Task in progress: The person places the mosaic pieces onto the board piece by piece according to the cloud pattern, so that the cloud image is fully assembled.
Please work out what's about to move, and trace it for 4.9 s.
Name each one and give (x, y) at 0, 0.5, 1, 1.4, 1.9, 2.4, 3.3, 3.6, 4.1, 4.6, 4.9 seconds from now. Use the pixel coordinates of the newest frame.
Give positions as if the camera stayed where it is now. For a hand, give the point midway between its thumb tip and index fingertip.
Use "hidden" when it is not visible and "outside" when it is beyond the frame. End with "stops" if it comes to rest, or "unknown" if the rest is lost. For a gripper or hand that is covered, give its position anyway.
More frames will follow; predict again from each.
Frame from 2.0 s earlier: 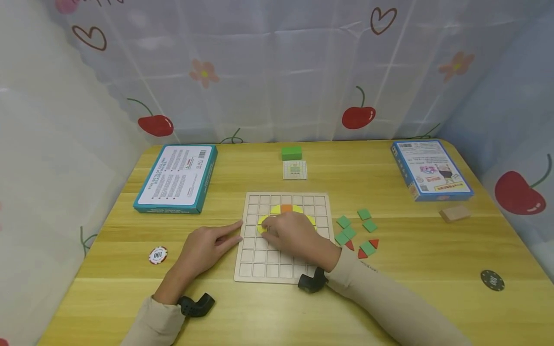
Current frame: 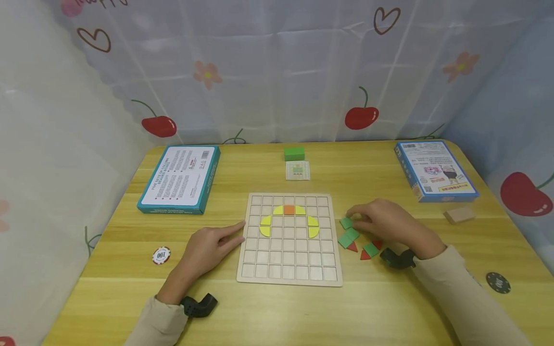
green square tile: (346, 223) (333, 218) (299, 222) (278, 219) stops
green square tile: (367, 215) (367, 215) (367, 215) (367, 215) (367, 215) (367, 215) (367, 215) (366, 214) (368, 215) (368, 212) (350, 218)
right hand: (352, 223) (340, 220) (305, 224) (283, 220) (283, 221) (288, 216) (371, 214) (369, 216) (369, 215) (370, 214) (351, 219)

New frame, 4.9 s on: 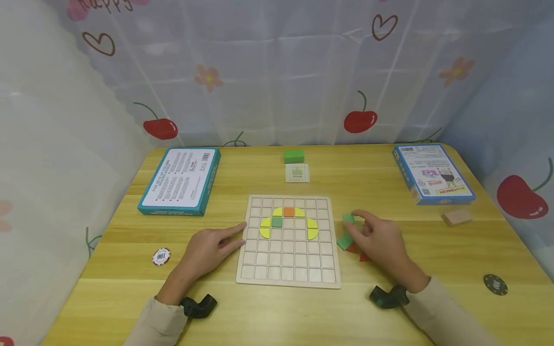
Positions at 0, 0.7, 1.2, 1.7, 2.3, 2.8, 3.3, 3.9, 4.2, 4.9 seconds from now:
green square tile: (349, 219) (293, 220) (288, 222) stops
green square tile: (371, 228) (371, 228) (371, 228) (371, 228) (371, 228) (371, 227) (370, 227) (370, 225) (354, 227) (299, 222)
right hand: (350, 221) (295, 221) (291, 221) (291, 222) (296, 220) (353, 226) (373, 227) (370, 227) (354, 230) (301, 224)

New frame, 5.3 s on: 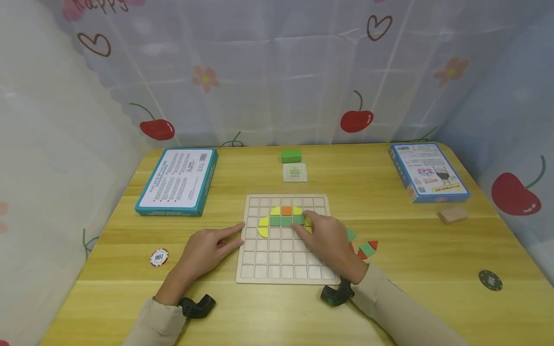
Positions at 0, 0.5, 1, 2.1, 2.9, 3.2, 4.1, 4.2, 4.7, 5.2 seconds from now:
green square tile: (367, 249) (367, 249) (367, 249) (367, 252) (356, 247) (319, 252) (300, 233) stops
right hand: (300, 221) (299, 223) (319, 227) (366, 253) (355, 250) (320, 252) (299, 234) (299, 235) (308, 240) (352, 233)

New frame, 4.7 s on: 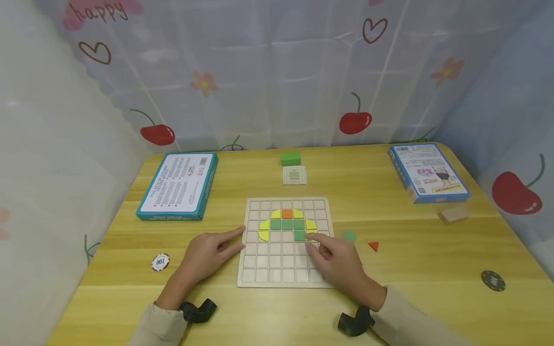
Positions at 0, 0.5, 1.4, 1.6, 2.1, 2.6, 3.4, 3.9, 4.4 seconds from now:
green square tile: (350, 235) (350, 235) (350, 236) (350, 234) (317, 234) (288, 234) stops
right hand: (308, 242) (352, 234) (352, 237) (352, 235) (320, 237) (291, 236) (292, 237) (289, 235) (287, 236)

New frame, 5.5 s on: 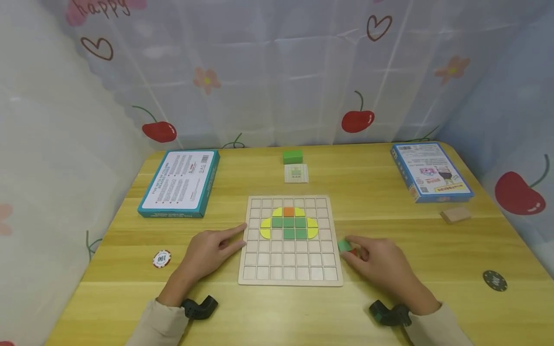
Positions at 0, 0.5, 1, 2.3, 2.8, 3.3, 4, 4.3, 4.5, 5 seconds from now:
green square tile: (344, 246) (344, 245) (319, 246) (276, 234) stops
red triangle tile: (376, 244) (376, 244) (376, 244) (376, 244) (376, 244) (375, 243) (374, 242) (369, 239) (350, 239) (284, 245)
right hand: (344, 246) (344, 246) (322, 247) (277, 235) (288, 251) (354, 251) (378, 244) (371, 241) (353, 241) (287, 246)

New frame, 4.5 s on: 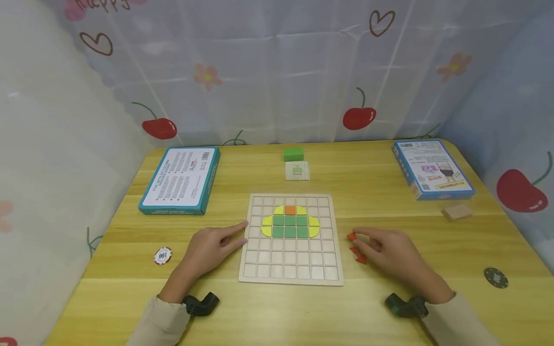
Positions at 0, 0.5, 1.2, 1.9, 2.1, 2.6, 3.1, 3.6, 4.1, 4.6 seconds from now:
red triangle tile: (351, 236) (285, 242) (278, 246) stops
red triangle tile: (355, 251) (355, 251) (355, 251) (355, 251) (355, 251) (356, 250) (355, 246) (358, 245) (356, 241) (301, 246)
right hand: (354, 238) (288, 244) (280, 246) (325, 230) (351, 232) (358, 250) (358, 248) (358, 244) (354, 242) (301, 248)

